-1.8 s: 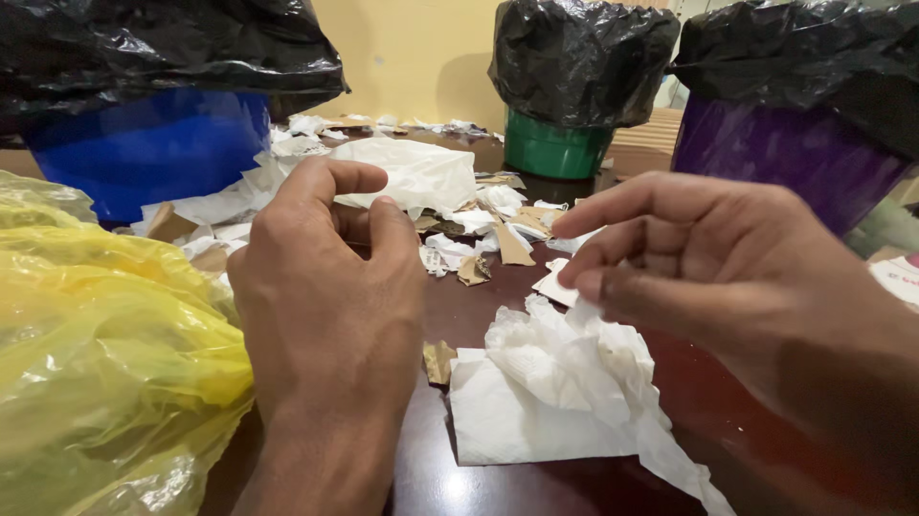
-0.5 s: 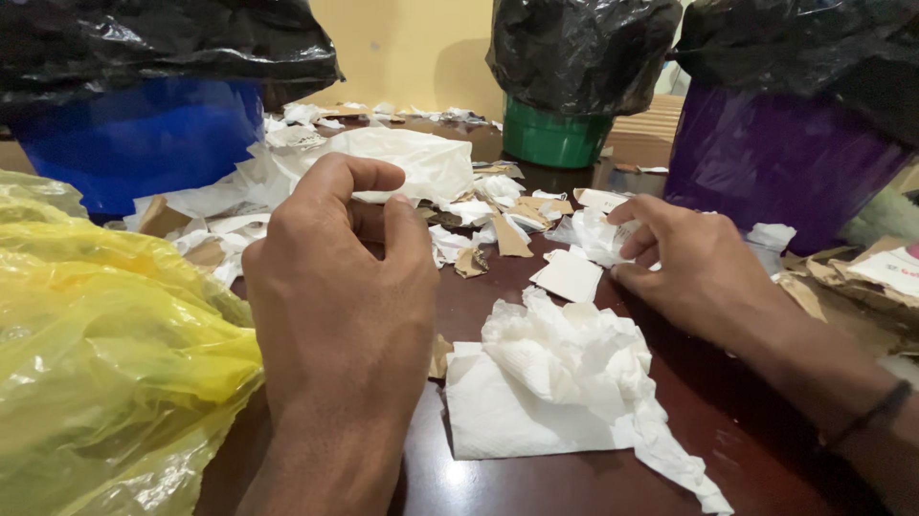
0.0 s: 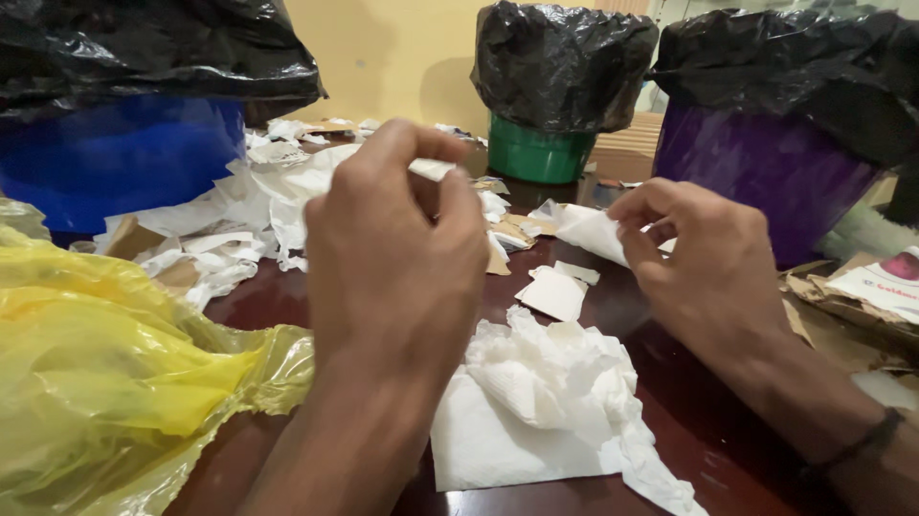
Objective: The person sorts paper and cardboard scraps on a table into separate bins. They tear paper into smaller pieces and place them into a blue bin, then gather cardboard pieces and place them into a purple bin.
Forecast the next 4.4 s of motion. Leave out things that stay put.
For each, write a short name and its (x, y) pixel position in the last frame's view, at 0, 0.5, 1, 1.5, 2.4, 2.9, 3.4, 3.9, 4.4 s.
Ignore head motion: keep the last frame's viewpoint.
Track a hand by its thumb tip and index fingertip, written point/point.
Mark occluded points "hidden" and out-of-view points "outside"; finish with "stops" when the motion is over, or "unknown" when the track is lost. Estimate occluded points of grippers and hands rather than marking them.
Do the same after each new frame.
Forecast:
white embossed paper napkin: (593, 232) (614, 244) (615, 205) (587, 148) (533, 145) (535, 175) (597, 226) (578, 315) (574, 339)
small clear plastic zip bag: hidden hidden hidden (608, 237) (537, 260) stops
left hand: (452, 178)/(464, 168) (512, 141)/(502, 120) (514, 168)/(495, 143) (564, 176)/(508, 149) (531, 148)/(521, 120) (572, 158)/(564, 148) (541, 121)/(558, 164) (436, 140)/(447, 181) (435, 139)/(447, 177)
right hand: (627, 228)/(617, 209) (663, 174)/(655, 164) (727, 106)/(729, 98) (716, 40)/(726, 13) (636, 115)/(621, 105) (587, 205)/(585, 133) (636, 204)/(626, 174) (601, 307)/(587, 272) (609, 304)/(587, 252)

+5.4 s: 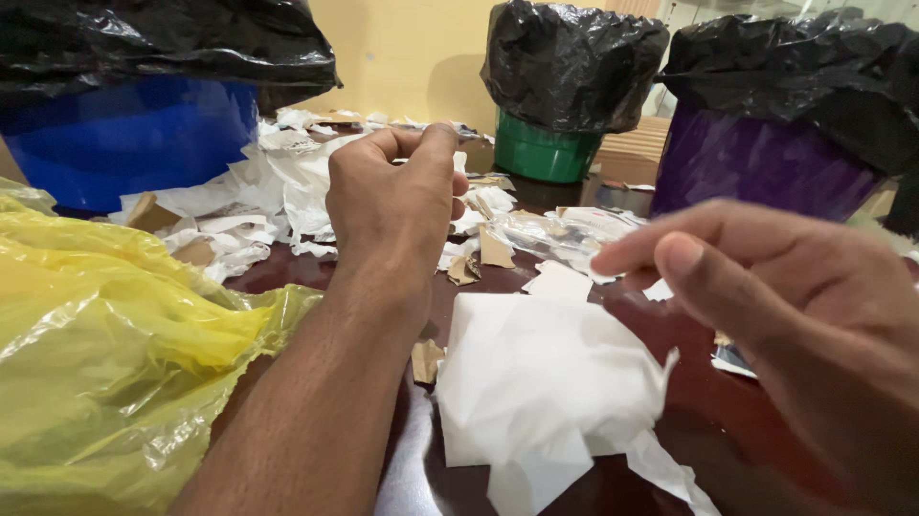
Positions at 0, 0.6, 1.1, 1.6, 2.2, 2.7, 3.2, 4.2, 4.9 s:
small flat white paper scrap: (659, 290) (659, 290) (659, 290) (659, 290) (635, 281) (633, 169) (537, 314) stops
ragged white tissue scrap: (602, 266) (602, 266) (602, 266) (602, 266) (602, 266) (602, 266) (605, 265) (609, 265) (635, 290)
left hand: (445, 127)/(455, 164) (440, 132)/(449, 160) (436, 129)/(446, 163) (434, 127)/(445, 158) (427, 134)/(439, 164) (433, 135)/(444, 164) (428, 137)/(439, 166) stops
right hand: (673, 253)/(634, 266) (575, 384)/(556, 323) (603, 276)/(584, 255) (636, 288)/(644, 257) (651, 273)/(641, 227) (668, 169)/(682, 102) (575, 339)/(554, 221) (593, 279)/(612, 200) (635, 258)/(636, 206)

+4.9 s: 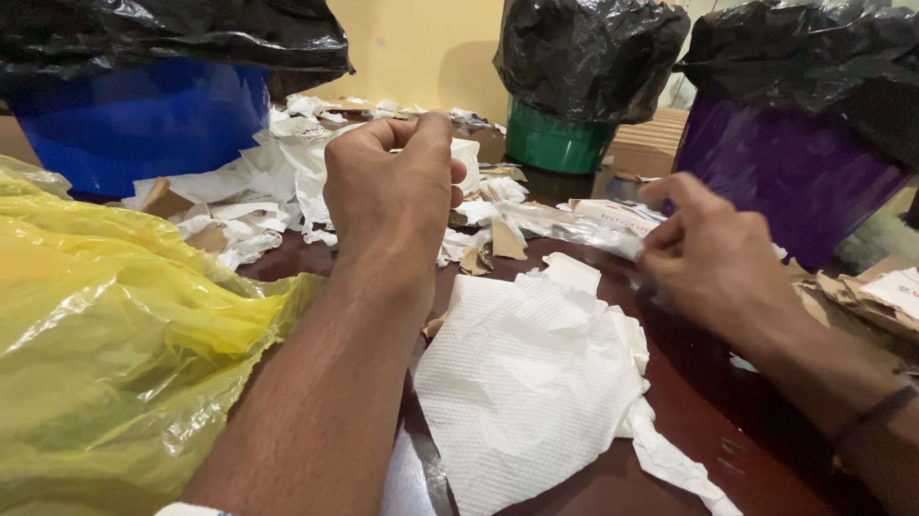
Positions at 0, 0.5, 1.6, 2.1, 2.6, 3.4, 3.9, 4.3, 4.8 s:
ragged white tissue scrap: (649, 284) (677, 208) (562, 336) (569, 344) (569, 344) (569, 344) hidden hidden hidden
left hand: (439, 122)/(450, 153) (439, 119)/(449, 149) (416, 129)/(380, 128) (408, 135)/(394, 136) (411, 136)/(400, 138) (443, 146)/(436, 141) (336, 198)/(334, 199) (289, 218)/(289, 228) (251, 256)/(250, 254)
right hand: (651, 251)/(652, 198) (697, 206)/(712, 169) (573, 404)/(545, 373) (623, 335)/(616, 304) (659, 143)/(639, 136) (591, 192)/(574, 182) (597, 200)/(582, 197) (595, 225)/(570, 206) (589, 228)/(570, 214)

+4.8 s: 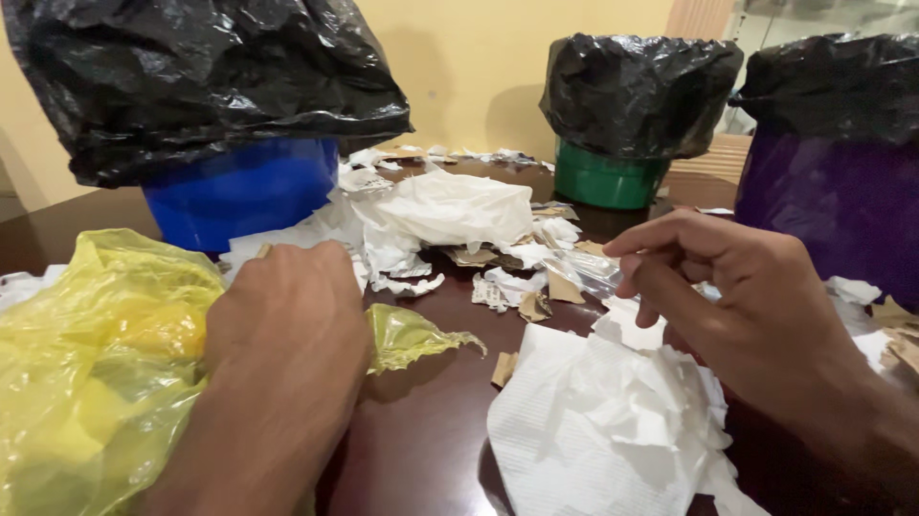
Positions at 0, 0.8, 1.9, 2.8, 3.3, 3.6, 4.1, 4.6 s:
square white card piece: (632, 322) (632, 322) (632, 322) (632, 322) (595, 288) (573, 268) (540, 238) (615, 197)
small clear plastic zip bag: (592, 269) (592, 269) (592, 269) (592, 269) (592, 269) (652, 296) (610, 278) (644, 309)
left hand: (330, 304)/(327, 301) (370, 168)/(383, 160) (582, 432)/(598, 397) (584, 211)/(578, 185) (618, 318)/(588, 279) (598, 298)/(579, 272) (485, 197)/(486, 193) (570, 190)/(544, 176)
right hand: (639, 271)/(619, 257) (648, 259)/(622, 250) (659, 234)/(645, 225) (663, 268)/(655, 237) (678, 248)/(673, 223) (679, 245)/(676, 222) (677, 247)/(670, 226) (662, 225)/(676, 176)

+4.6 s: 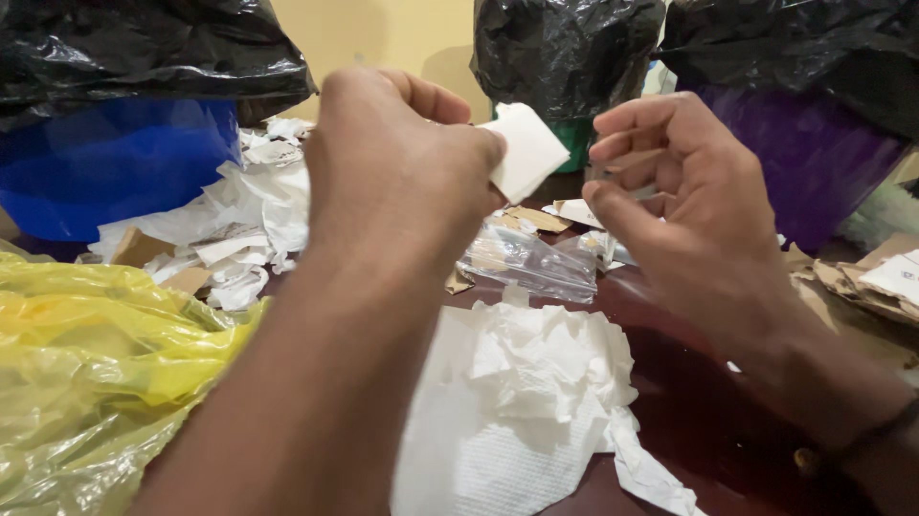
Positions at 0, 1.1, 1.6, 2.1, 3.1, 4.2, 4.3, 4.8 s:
square white card piece: (523, 151) (897, 119) hidden hidden outside stops
left hand: (487, 148)/(461, 134) (505, 154)/(518, 178) (500, 157)/(513, 176) (569, 160)/(579, 185) (622, 236)/(605, 242) (430, 250)/(427, 235) (430, 243)/(429, 224) (416, 257)/(427, 242)
right hand: (588, 184)/(601, 129) (891, 203)/(890, 181) unknown

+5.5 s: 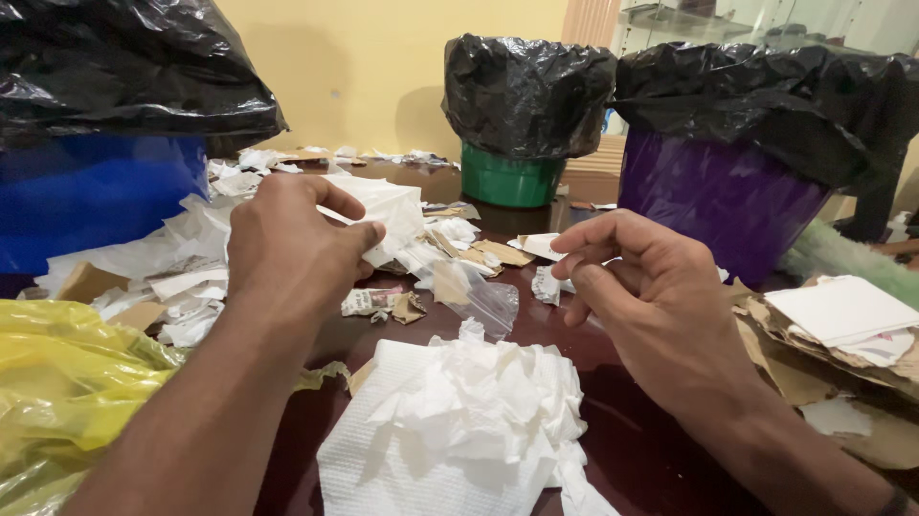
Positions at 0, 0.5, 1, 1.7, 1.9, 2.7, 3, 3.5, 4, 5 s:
small clear plastic zip bag: (474, 294) (474, 294) (474, 294) (474, 294) (474, 294) (474, 294) (474, 294) (474, 294) (474, 294) (441, 223)
small twisted white paper scrap: hidden (305, 187) (442, 202) (535, 230) (560, 238) (808, 147) (635, 210) (475, 349) stops
left hand: (377, 230)/(359, 222) (321, 179)/(311, 192) (435, 177)/(427, 179) (525, 221)/(512, 217) (554, 234)/(549, 232) (453, 213)/(462, 212) (369, 207)/(384, 187) (283, 232)/(299, 209) (427, 263)/(393, 234) (410, 244)/(409, 244)
right hand: (576, 269)/(560, 257) (576, 265)/(561, 255) (578, 264)/(563, 244) (566, 259)/(573, 205) (565, 273)/(557, 225) (839, 138)/(835, 117) (673, 226)/(662, 214) (494, 380)/(489, 365) (594, 242)/(575, 234) (580, 277)/(561, 263)

